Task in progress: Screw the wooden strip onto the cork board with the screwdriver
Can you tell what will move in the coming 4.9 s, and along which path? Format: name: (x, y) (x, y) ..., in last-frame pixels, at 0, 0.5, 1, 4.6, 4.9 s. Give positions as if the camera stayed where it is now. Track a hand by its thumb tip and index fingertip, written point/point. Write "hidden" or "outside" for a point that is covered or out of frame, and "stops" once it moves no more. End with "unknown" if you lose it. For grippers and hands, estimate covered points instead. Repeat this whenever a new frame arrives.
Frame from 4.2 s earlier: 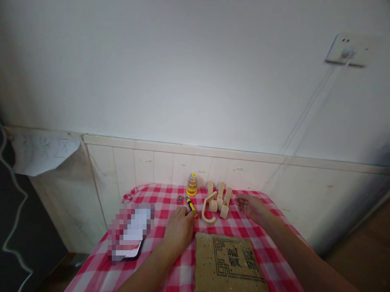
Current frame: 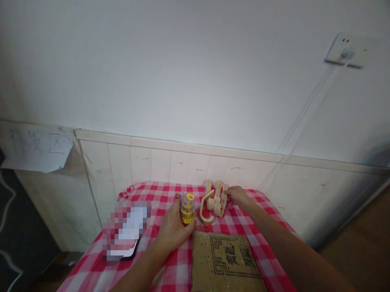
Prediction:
yellow screwdriver bit holder: (187, 214) (189, 216) (188, 213) (184, 209) (192, 221)
curved wooden strip: (207, 195) (183, 185) (162, 184) (175, 182) (175, 182)
left hand: (192, 217)/(187, 204) (192, 221)/(189, 210) (190, 218)/(186, 204) (192, 214)/(187, 201) (193, 225)/(193, 213)

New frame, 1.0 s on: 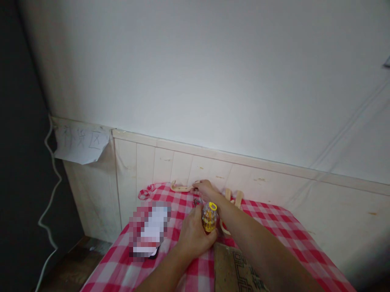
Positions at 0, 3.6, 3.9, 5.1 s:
yellow screwdriver bit holder: (209, 222) (205, 217) (214, 232) (184, 202)
clear plastic cover with yellow top: (211, 210) (204, 209) (214, 219) (178, 192)
curved wooden strip: (182, 188) (209, 191) stops
left hand: (211, 228)/(207, 212) (213, 224)/(208, 210) (215, 236)/(215, 224) (193, 201)/(183, 196)
right hand: (189, 181)/(190, 179) (197, 205)/(200, 205) (236, 197)/(233, 197) unknown

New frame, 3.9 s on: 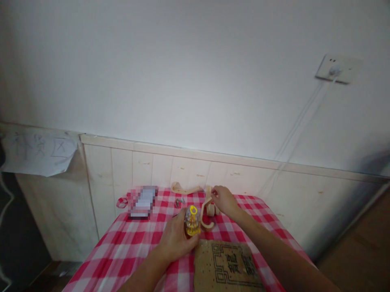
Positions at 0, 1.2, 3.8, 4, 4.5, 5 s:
yellow screwdriver bit holder: (193, 226) (163, 203) (195, 232) (191, 225) (191, 228) (191, 230)
clear plastic cover with yellow top: (193, 214) (157, 193) (203, 223) (194, 214) (193, 216) (193, 218)
curved wooden strip: (204, 213) (204, 213) (178, 192) stops
curved wooden strip: (209, 199) (209, 199) (209, 199) (209, 199) (210, 198) (176, 192)
left hand: (193, 231)/(194, 219) (172, 200)/(162, 196) (196, 244)/(194, 225) (194, 233)/(189, 218) (193, 233)/(191, 221) (194, 235)/(190, 224)

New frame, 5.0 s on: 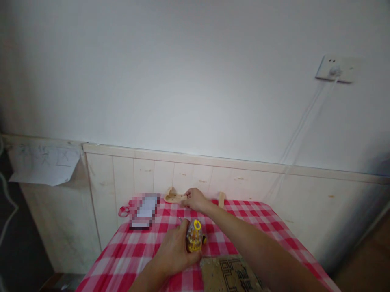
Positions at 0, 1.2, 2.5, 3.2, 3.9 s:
yellow screwdriver bit holder: (194, 242) (194, 240) hidden hidden (184, 228)
clear plastic cover with yellow top: (196, 229) (197, 228) hidden hidden (179, 220)
black and yellow screwdriver: (204, 240) (204, 240) (204, 240) (204, 240) (206, 226)
curved wooden strip: (221, 200) (221, 200) (179, 209) stops
right hand: (181, 204)/(183, 199) (194, 203)/(191, 196) (193, 202)/(193, 197) (200, 206)/(198, 204) (211, 235)/(207, 233)

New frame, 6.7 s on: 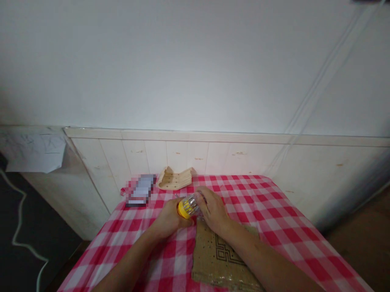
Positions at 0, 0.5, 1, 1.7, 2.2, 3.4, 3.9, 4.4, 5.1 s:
yellow screwdriver bit holder: (186, 208) (189, 205) (188, 205) (189, 206) (187, 205) (183, 201) (180, 200) (182, 201) (181, 205)
clear plastic cover with yellow top: (196, 201) (200, 197) (199, 195) (201, 192) (203, 189) hidden (216, 187) stops
brown cork board with black print: (227, 255) (227, 255) (227, 255) (227, 255) (227, 255) (227, 255) (225, 250) (222, 247) (222, 247)
left hand: (192, 222)/(193, 210) (192, 210)/(190, 201) (194, 214)/(191, 204) (203, 217)/(195, 202) (200, 214)/(195, 200) (194, 203)/(188, 201) (191, 201)/(186, 198) (193, 207)/(184, 193) (193, 214)/(182, 192)
right hand: (197, 193)/(194, 196) (192, 191)/(201, 195) (195, 195)/(195, 186) (194, 198)/(203, 179) (203, 190)/(209, 176) (208, 186)/(207, 177) (193, 200)/(193, 201) (190, 204)/(189, 206) (188, 214)/(187, 213)

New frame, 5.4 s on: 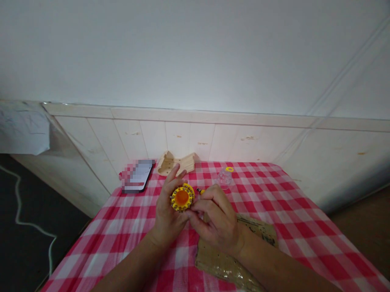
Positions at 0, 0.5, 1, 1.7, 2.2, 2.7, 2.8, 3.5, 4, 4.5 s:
yellow screwdriver bit holder: (182, 197) (186, 197) (187, 198) (186, 186) (190, 184) (190, 187) (190, 187) (190, 186) (193, 187) (197, 190)
left hand: (198, 211)/(183, 183) (203, 205)/(192, 200) (204, 204)/(193, 198) (194, 192)/(190, 183) (192, 193)/(187, 174) (194, 194)/(185, 174) (195, 194)/(185, 175) (196, 193)/(184, 173) (196, 197)/(188, 175) (201, 203)/(192, 181)
right hand: (190, 210)/(190, 211) (191, 211)/(194, 207) (193, 208)/(194, 206) (193, 195)/(193, 183) (198, 190)/(196, 179) (201, 189)/(195, 180) (201, 188)/(194, 180) (201, 187)/(195, 178) (193, 196)/(195, 177) (201, 196)/(197, 181)

